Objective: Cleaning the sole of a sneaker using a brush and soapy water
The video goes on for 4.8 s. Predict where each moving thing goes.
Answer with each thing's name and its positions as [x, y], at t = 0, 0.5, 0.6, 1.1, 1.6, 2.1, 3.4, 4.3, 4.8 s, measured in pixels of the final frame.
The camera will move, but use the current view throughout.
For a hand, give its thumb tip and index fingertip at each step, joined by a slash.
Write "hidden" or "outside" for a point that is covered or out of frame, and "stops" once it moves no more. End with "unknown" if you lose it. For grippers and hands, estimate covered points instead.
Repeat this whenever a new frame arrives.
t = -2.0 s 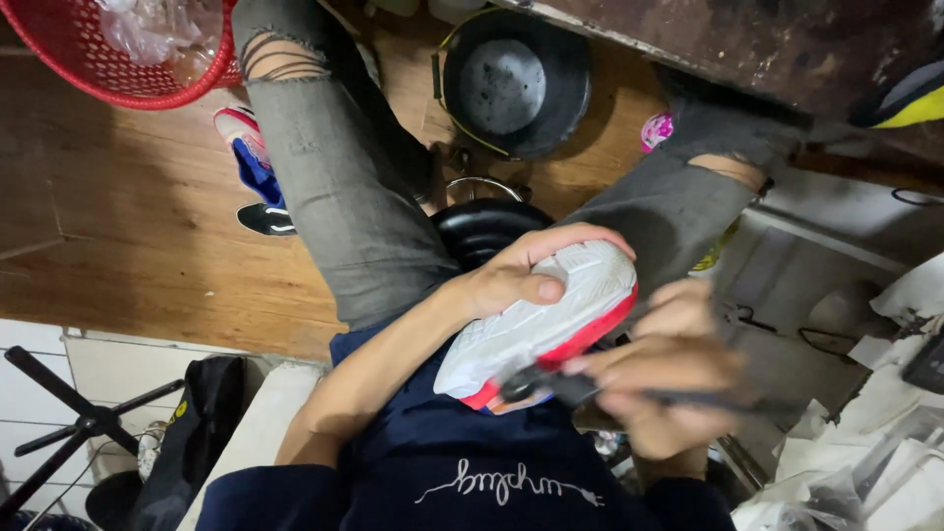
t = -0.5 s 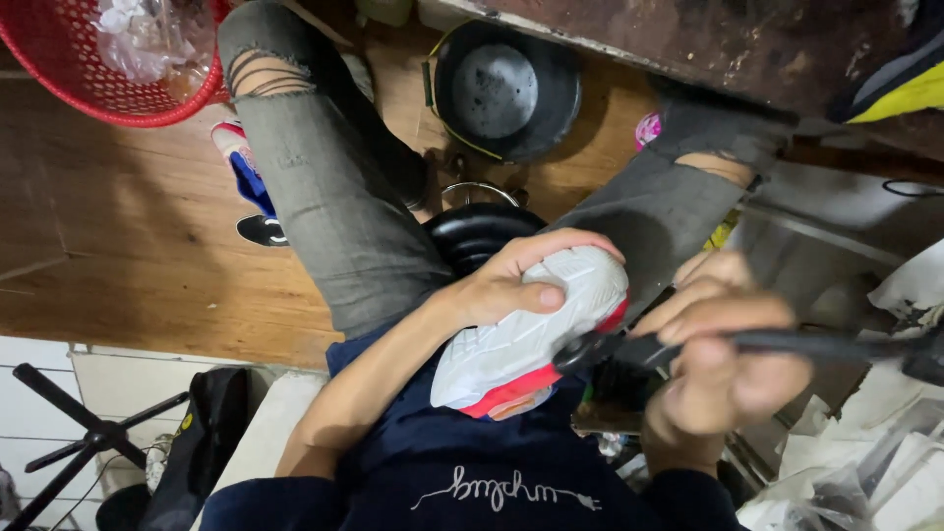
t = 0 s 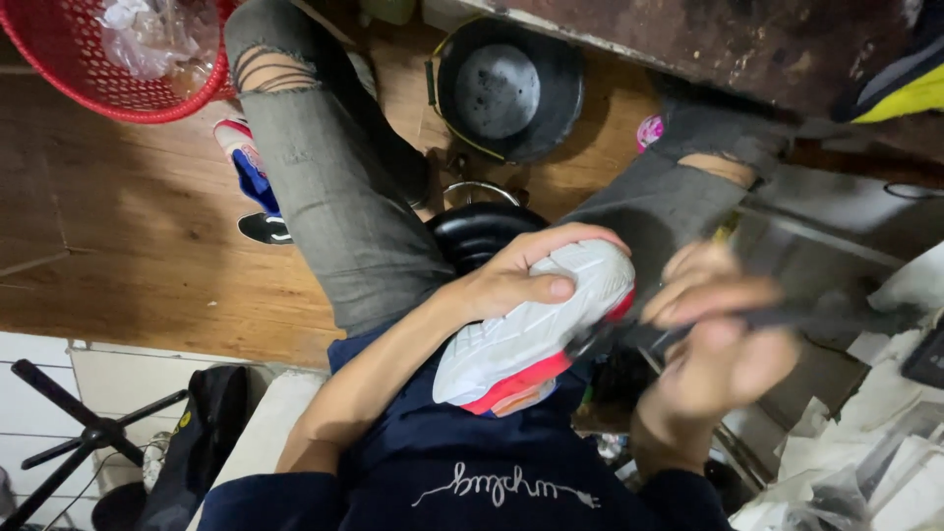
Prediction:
black long-handled brush: [730, 324] [773, 314] [717, 363] [739, 347] [757, 318] [750, 315] [705, 334] [728, 343] [792, 334]
right hand: [715, 320]/[675, 304] [769, 315]/[729, 309] [711, 350]/[678, 338] [726, 326]/[693, 322] [748, 328]/[708, 306] [719, 331]/[698, 322] [693, 335]/[645, 325] [736, 344]/[699, 330] [851, 377]/[842, 297]

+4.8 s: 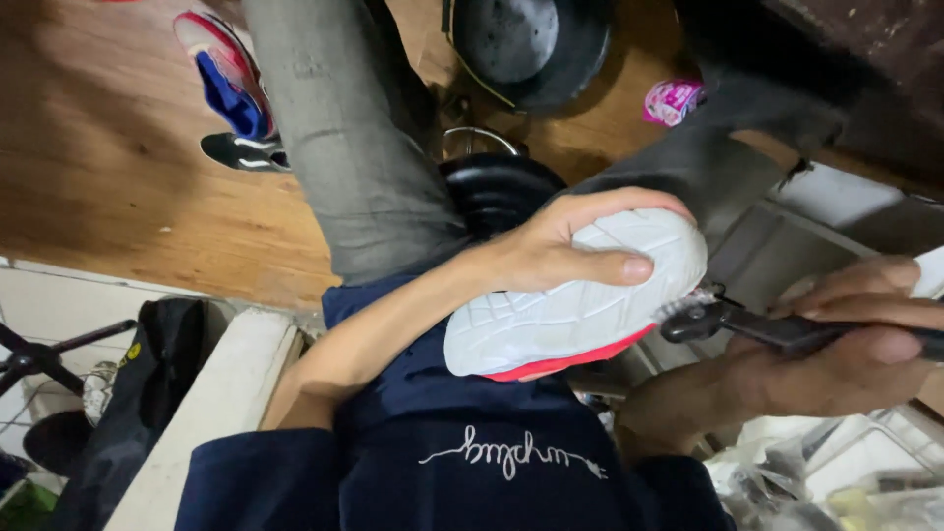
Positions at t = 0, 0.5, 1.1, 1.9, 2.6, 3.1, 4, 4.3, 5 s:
black long-handled brush: [826, 333] [808, 347] [826, 347] [814, 351] [805, 337] [818, 315] [793, 346] [820, 320] [825, 303]
left hand: [640, 273]/[678, 221] [636, 274]/[675, 222] [629, 267]/[674, 220] [610, 256]/[663, 216] [598, 277]/[657, 238] [604, 271]/[659, 231] [614, 259]/[662, 219] [614, 260]/[665, 219] [594, 277]/[654, 238]
right hand: [879, 381]/[888, 304] [829, 379]/[751, 340] [804, 379]/[753, 333] [797, 387]/[716, 336] [808, 338]/[738, 309] [854, 311]/[775, 293] [777, 346]/[720, 314] [795, 331]/[729, 315] [833, 289]/[768, 285]

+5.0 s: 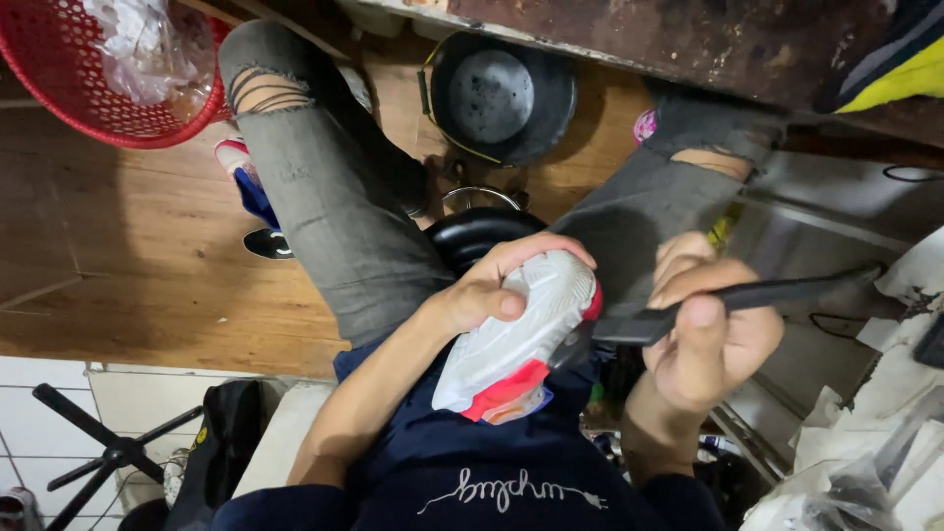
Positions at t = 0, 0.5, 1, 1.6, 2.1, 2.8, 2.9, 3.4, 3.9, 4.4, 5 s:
sneaker with white sole and red trim: [518, 335] [523, 324] [523, 314] [526, 323] [523, 322] [527, 323] [527, 322] [512, 320] [522, 323] [521, 333] [518, 305]
black long-handled brush: [715, 302] [713, 314] [710, 275] [739, 334] [676, 348] [668, 367] [659, 365] [679, 384] [648, 374] [709, 312] [585, 350]
left hand: [519, 309]/[590, 264] [546, 270]/[591, 229] [560, 254]/[586, 216] [569, 266]/[603, 226] [563, 268]/[600, 225] [547, 274]/[602, 239] [545, 272]/[599, 236] [523, 271]/[584, 234] [533, 280]/[596, 243] [515, 306]/[598, 252] [544, 238]/[574, 196]
right hand: [708, 289]/[673, 293] [664, 320]/[645, 300] [668, 288]/[649, 290] [730, 335]/[702, 318] [632, 347]/[623, 338] [661, 358]/[645, 341] [628, 362]/[619, 342] [670, 367]/[644, 343] [630, 362]/[608, 343] [709, 308]/[667, 302] [555, 334]/[559, 327]

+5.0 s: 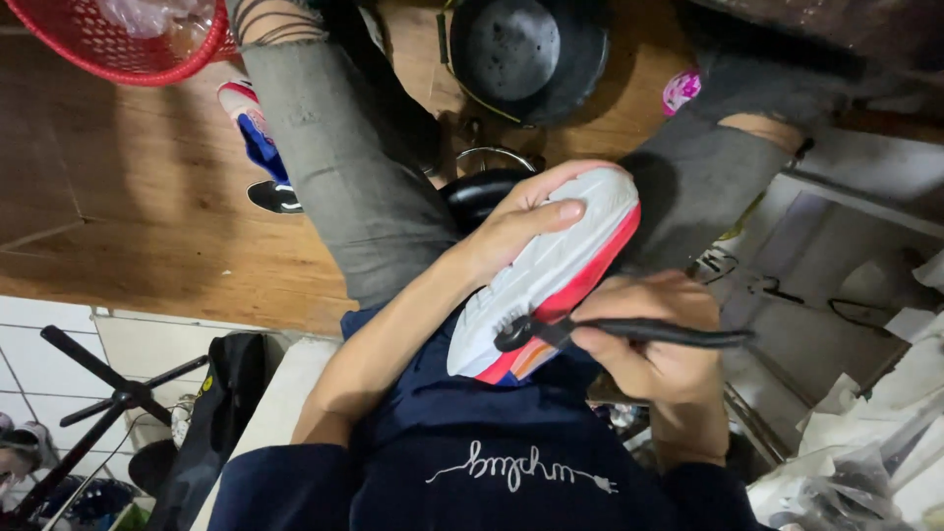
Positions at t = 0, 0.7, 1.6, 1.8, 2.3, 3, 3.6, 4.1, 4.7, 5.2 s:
black long-handled brush: [622, 329] [690, 275] [654, 311] [669, 276] [618, 314] [632, 331] [629, 345] [606, 343] [557, 360] [581, 333]
left hand: [579, 205]/[614, 160] [580, 197]/[608, 167] [597, 187]/[606, 156] [592, 185]/[604, 159] [591, 187]/[600, 158] [584, 189]/[598, 172] [599, 194]/[595, 157] [583, 193]/[596, 159] stops
right hand: [591, 311]/[593, 303] [625, 280]/[622, 284] [600, 299]/[597, 290] [611, 277]/[606, 279] [579, 303]/[583, 305] [600, 309]/[605, 321] [604, 315]/[611, 315] [568, 330]/[574, 322] [530, 353]/[535, 345] [559, 327]/[558, 328]

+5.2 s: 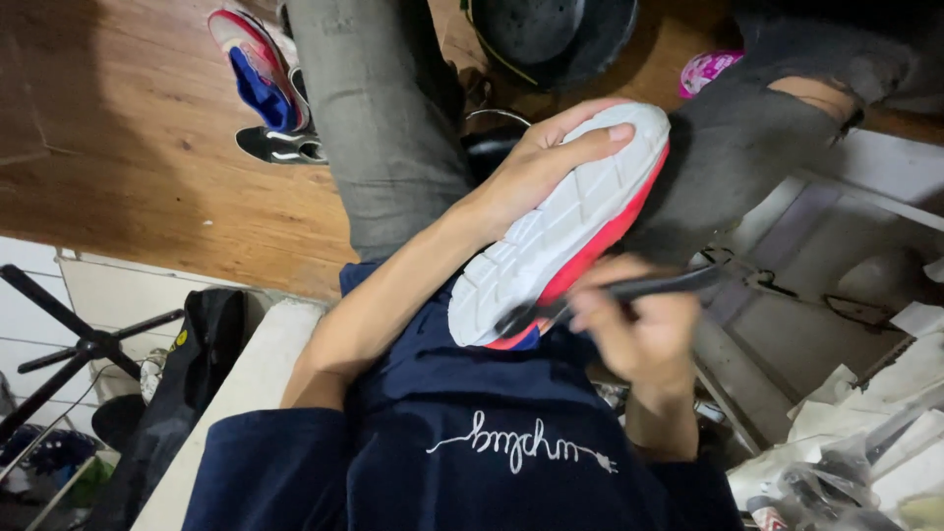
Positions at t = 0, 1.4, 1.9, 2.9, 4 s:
sneaker with white sole and red trim: [558, 229] [555, 237] [543, 245] [505, 200] [493, 198]
black long-handled brush: [612, 292] [819, 253] hidden hidden hidden
left hand: [627, 134]/[644, 113] [624, 132]/[641, 103] [587, 131]/[635, 99] [493, 100]/[568, 18] [500, 89]/[590, 16]
right hand: [590, 284]/[587, 286] [833, 237]/[793, 233] unknown

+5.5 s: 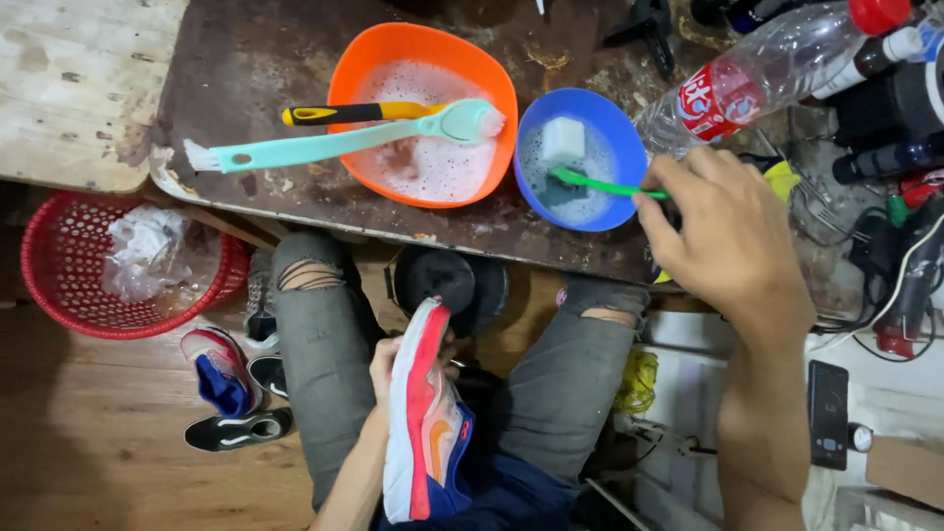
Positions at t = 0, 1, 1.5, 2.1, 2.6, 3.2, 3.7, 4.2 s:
sneaker with white sole and red trim: [425, 413] [450, 376] [464, 373] [473, 381] [479, 382] [478, 381] [475, 329] [511, 315]
green toothbrush: [627, 189] [577, 328] [555, 390] [546, 361] [556, 357] [549, 381] [575, 357] [532, 347]
left hand: [402, 343]/[445, 318] [436, 297]/[458, 286] [468, 294]/[487, 284] [485, 305]/[494, 289] [489, 305]/[500, 290] [484, 303]/[493, 285] [456, 268]/[491, 279] [460, 252]/[440, 252]

